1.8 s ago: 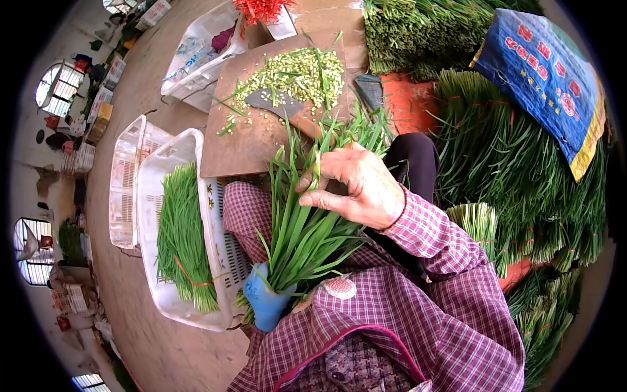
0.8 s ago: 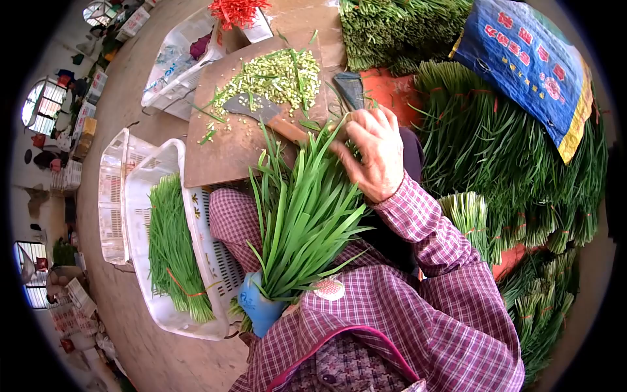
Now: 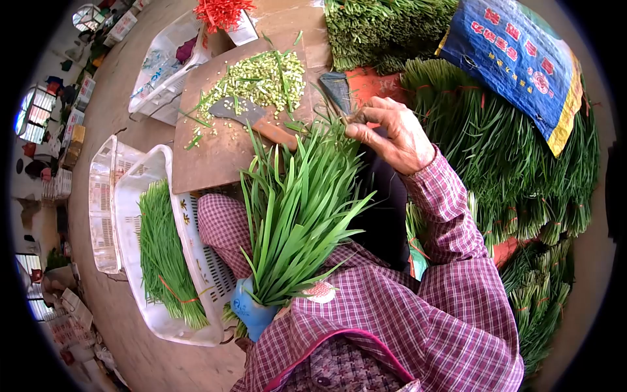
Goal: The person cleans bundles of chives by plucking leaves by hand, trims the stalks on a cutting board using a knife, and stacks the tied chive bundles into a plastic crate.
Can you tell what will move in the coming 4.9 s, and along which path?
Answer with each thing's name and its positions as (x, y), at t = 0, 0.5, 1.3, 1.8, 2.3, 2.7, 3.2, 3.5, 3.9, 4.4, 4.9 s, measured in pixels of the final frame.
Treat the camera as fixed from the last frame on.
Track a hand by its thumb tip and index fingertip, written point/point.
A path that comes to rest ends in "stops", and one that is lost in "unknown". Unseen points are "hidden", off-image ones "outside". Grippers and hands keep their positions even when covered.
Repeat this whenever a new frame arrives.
tied bundle of green chives: (292, 227) (295, 229) (297, 230) (296, 232) (299, 231) (301, 231) (309, 237) (301, 239) stops
right hand: (349, 135)/(360, 124) (368, 132)/(374, 125) (344, 167)/(342, 150) (360, 183)/(347, 166) (355, 176)/(353, 166) (345, 162)/(346, 154) (337, 169)/(352, 143) (332, 205)/(338, 194) (315, 159)/(325, 142) (326, 158)/(334, 151) (301, 176)/(294, 167)

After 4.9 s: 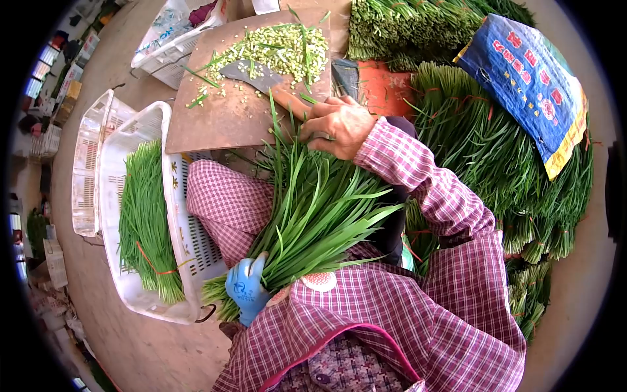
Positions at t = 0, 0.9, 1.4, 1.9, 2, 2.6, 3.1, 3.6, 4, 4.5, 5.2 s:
tied bundle of green chives: (304, 218) (185, 190) (149, 200) (167, 190) (173, 196) (213, 194) (220, 194) (220, 201) (221, 205) (225, 196) (231, 194)
left hand: (279, 268)/(262, 252) (186, 252)/(181, 236) (160, 265)/(152, 247) (174, 265)/(163, 245) (174, 266)/(168, 247) (212, 267)/(205, 253) (218, 267)/(209, 249) (218, 266)/(214, 251) (220, 268)/(212, 253) (220, 268)/(212, 253) (216, 273)/(212, 256)
right hand: (315, 148)/(309, 137) (267, 150)/(255, 109) (203, 198)/(195, 168) (181, 209)/(162, 188) (206, 213)/(193, 190) (249, 170)/(245, 154) (229, 124)/(221, 100) (222, 157)/(204, 136) (214, 178)/(205, 162) (241, 70)/(248, 63) (278, 140)/(277, 124)

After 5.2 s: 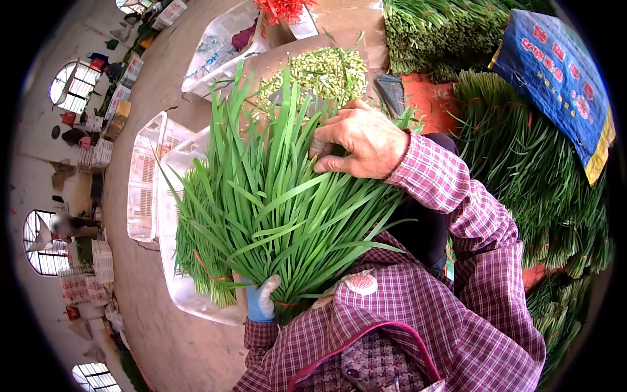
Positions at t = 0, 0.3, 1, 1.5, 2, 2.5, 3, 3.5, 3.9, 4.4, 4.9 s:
tied bundle of green chives: (286, 211) (286, 212) (286, 210) (298, 212) (300, 212) (303, 209) (302, 207) (284, 215) (279, 212) (279, 211) (286, 212)
left hand: (268, 280)/(266, 265) (271, 280)/(251, 259) (267, 279)/(257, 261) (279, 282)/(270, 267) (285, 282)/(281, 271) (287, 284)/(282, 273) (283, 282)/(280, 273) (268, 279)/(255, 258) (266, 277)/(256, 257) (267, 278)/(259, 256) (267, 277)/(262, 261)
right hand: (323, 167)/(322, 153) (316, 188)/(315, 173) (328, 154)/(337, 150) (325, 108)/(321, 90) (305, 109)/(309, 95) (323, 120)/(324, 102) (338, 77)/(348, 70) (316, 143)/(316, 124) (300, 136)/(299, 114) (292, 139)/(285, 126) (301, 97)/(311, 95)

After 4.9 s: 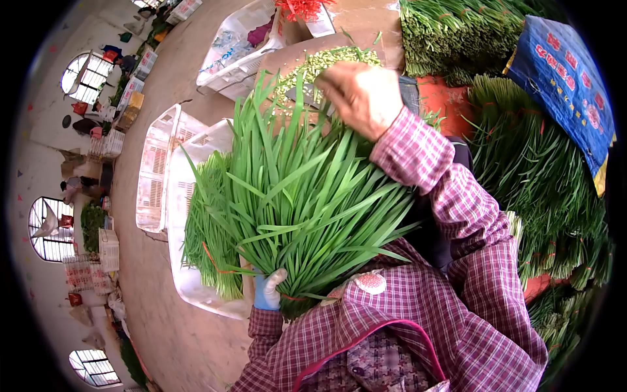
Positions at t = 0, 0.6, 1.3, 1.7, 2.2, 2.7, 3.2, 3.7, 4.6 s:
tied bundle of green chives: (299, 208) (295, 207) (291, 210) (171, 183) (300, 144) (282, 164) (225, 161) (274, 214) (277, 211)
left hand: (276, 272)/(272, 256) (278, 271)/(276, 257) (278, 270)/(282, 260) (174, 234)/(175, 214) (232, 203)/(253, 194) (241, 178)/(263, 158) (220, 213)/(223, 201) (255, 262)/(263, 256) (257, 258)/(266, 253)
right hand: (321, 93)/(330, 92) (296, 152)/(298, 140) (269, 125)/(271, 120) (297, 170)/(309, 111) (332, 166)/(306, 181) (329, 190)/(304, 206) (263, 176)/(261, 164) (382, 129)/(378, 115) (305, 208)/(309, 194)

